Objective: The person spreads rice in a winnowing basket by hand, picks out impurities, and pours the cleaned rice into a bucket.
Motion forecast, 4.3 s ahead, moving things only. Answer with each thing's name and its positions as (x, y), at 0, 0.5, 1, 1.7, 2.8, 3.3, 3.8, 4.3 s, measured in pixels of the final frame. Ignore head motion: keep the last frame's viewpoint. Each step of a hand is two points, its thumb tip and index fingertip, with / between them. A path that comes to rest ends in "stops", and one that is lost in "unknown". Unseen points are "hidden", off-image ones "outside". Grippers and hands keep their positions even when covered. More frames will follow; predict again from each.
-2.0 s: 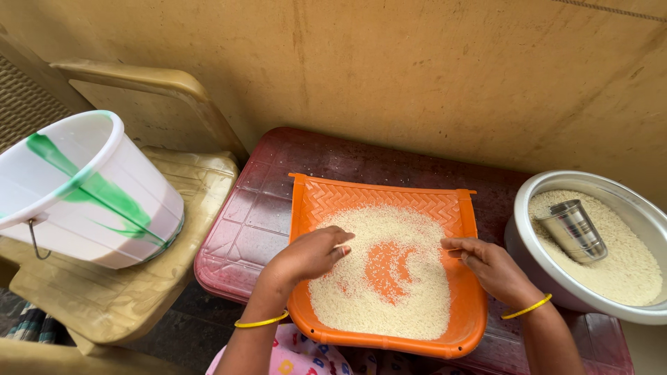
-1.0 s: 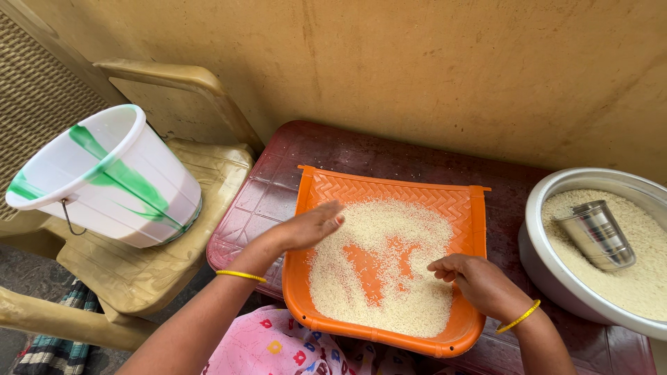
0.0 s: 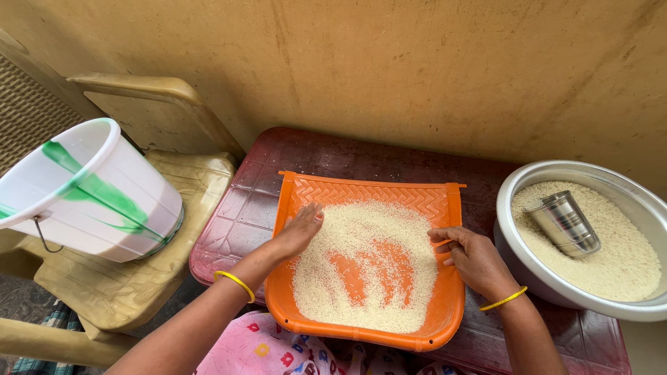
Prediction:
left hand: (323, 217)/(320, 202) (366, 319)/(372, 328) (313, 224)/(321, 216) (343, 241)/(354, 235) (382, 221)/(390, 215) (345, 292)/(348, 303) (367, 259)/(377, 247) (299, 211)/(306, 190)
right hand: (454, 248)/(435, 238) (411, 325)/(404, 334) (439, 249)/(425, 229) (401, 269)/(386, 249) (438, 250)/(420, 240) (438, 278)/(414, 275) (430, 256)/(408, 244) (453, 239)/(437, 222)

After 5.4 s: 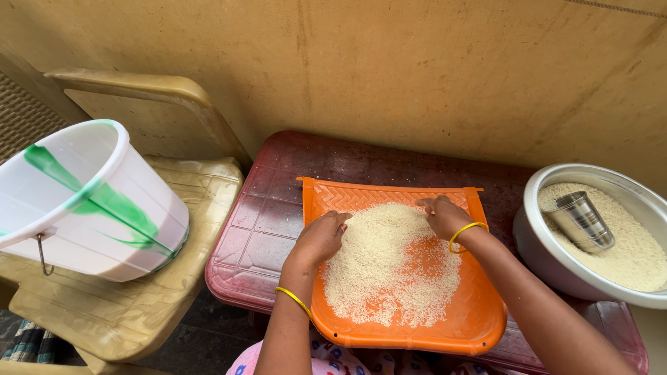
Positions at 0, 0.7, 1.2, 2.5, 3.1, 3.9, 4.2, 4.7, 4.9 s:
left hand: (344, 228)/(348, 216) (336, 229)/(347, 219) (339, 228)/(349, 218) (338, 214)/(334, 188) (334, 226)/(346, 210) stops
right hand: (429, 216)/(418, 202) (421, 300)/(417, 283) (473, 191)/(463, 191) (344, 322)/(335, 309) (462, 232)/(454, 231) (429, 220)/(411, 206) (386, 241)/(364, 230) (449, 252)/(446, 251) (472, 219)/(465, 217)

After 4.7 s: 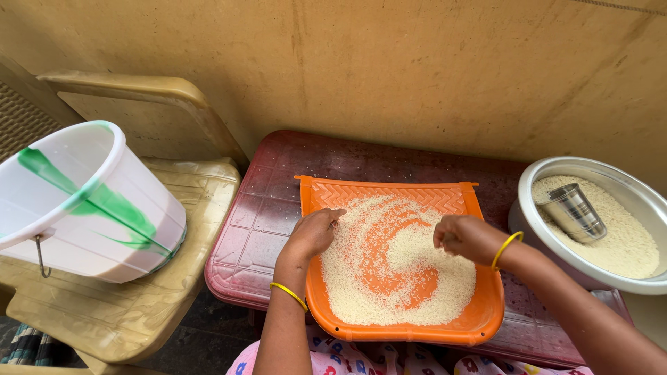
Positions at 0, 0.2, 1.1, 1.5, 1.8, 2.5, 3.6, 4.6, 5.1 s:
orange plastic winnowing basket: (396, 258) (396, 258) (403, 259) (415, 253) (414, 258) (414, 258) (414, 258) (410, 250) (461, 219)
white bucket with green streaks: (89, 203) (89, 203) (89, 203) (89, 203) (89, 203) (81, 209) (201, 193) (202, 212) (202, 212)
left hand: (331, 225)/(343, 211) (332, 225)/(344, 210) (315, 208)/(293, 180) (335, 203)/(312, 177) (262, 187)/(249, 185) (91, 258)/(130, 246) (209, 239)/(247, 207) (323, 261)/(315, 241) (354, 247)/(335, 213)
right hand: (444, 246)/(441, 245) (466, 213)/(459, 211) (412, 354)/(393, 317) (429, 341)/(408, 315) (417, 322)/(403, 285) (82, 232)/(67, 223) (247, 209)/(242, 199) (485, 291)/(496, 253) (526, 271)/(552, 229)

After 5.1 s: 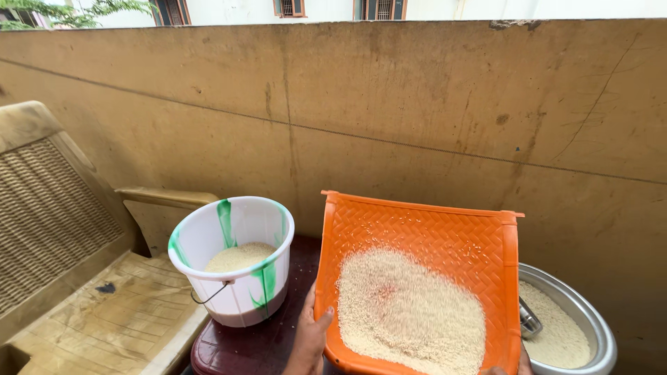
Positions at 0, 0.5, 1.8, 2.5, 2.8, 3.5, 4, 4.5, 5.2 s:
orange plastic winnowing basket: (415, 292) (367, 248) (232, 135) (274, 146) (262, 134) (373, 263) (376, 309) (373, 299) (373, 299)
white bucket with green streaks: (236, 260) (236, 260) (236, 260) (236, 260) (236, 260) (236, 260) (236, 260) (239, 257) (175, 261)
left hand: (334, 310)/(322, 283) (298, 310)/(307, 294) (152, 173)/(148, 162) (176, 175)/(160, 147) (166, 175)/(152, 162) (337, 288)/(306, 264) (306, 318)/(323, 319) (257, 317)/(283, 302) (175, 304)/(198, 284)
right hand: (484, 349)/(503, 313) (429, 345)/(456, 302) (293, 194)/(290, 205) (298, 192)/(284, 197) (295, 195)/(286, 196) (444, 317)/(439, 303) (443, 335)/(452, 327) (284, 281)/(263, 252) (196, 270)/(196, 269)

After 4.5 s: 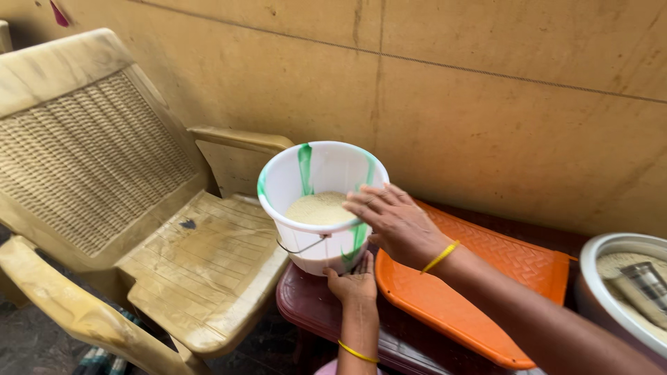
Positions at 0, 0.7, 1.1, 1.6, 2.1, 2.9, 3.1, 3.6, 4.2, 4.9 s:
white bucket with green streaks: (321, 208) (250, 210) (228, 223) (216, 220) stops
steel tumbler: (643, 293) (643, 293) (643, 293) (643, 293) (632, 269) (620, 291) (647, 281) (608, 293) (666, 271) (550, 227)
left hand: (325, 268)/(349, 255) (247, 252)/(266, 232) (257, 264)/(287, 248) (324, 229)/(339, 219) (618, 247)/(602, 242) (642, 252)/(618, 277) (661, 230)/(634, 262) (604, 250)/(594, 269) (540, 220)/(530, 205) (423, 239)/(417, 227)
right hand: (372, 238)/(349, 204) (271, 220)/(270, 218) (256, 215)/(239, 210) (641, 273)/(655, 246) (648, 291)/(645, 245) (623, 316)/(618, 270) (648, 308)/(659, 259) (629, 300)/(617, 269) (660, 289)/outside (546, 229)/(524, 208)

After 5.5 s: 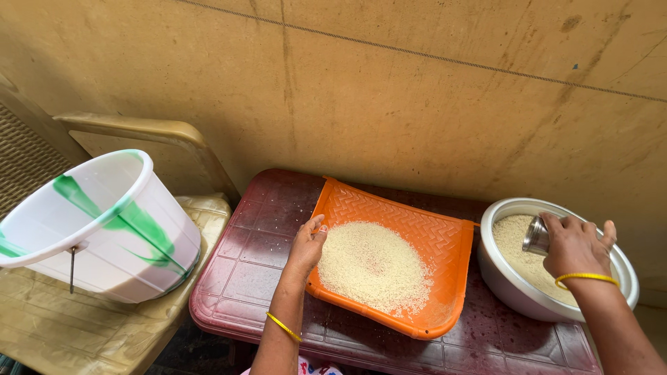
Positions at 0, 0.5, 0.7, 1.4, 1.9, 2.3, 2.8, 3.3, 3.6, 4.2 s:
orange plastic winnowing basket: (388, 258) (388, 258) (384, 260) (368, 259) (359, 283) (371, 285) (381, 276) (395, 266) (389, 257) (389, 257)
steel tumbler: (544, 236) (536, 257) stops
left hand: (326, 228)/(322, 215) (316, 225)/(316, 213) (310, 224)/(310, 212) (299, 230)/(293, 213) (296, 244)/(290, 227) (305, 270)/(302, 250) (312, 277)/(313, 267) (335, 288)/(340, 283) (354, 285)/(360, 281) (364, 238)/(359, 220)
right hand: (559, 250)/(542, 213) (443, 283)/(477, 270) (442, 310)/(453, 286) (295, 323)/(311, 305) (366, 370)/(364, 358) (488, 296)/(472, 265) (441, 327)/(458, 298) (457, 285)/(451, 272) (446, 263)/(444, 259) (442, 267)/(440, 256)

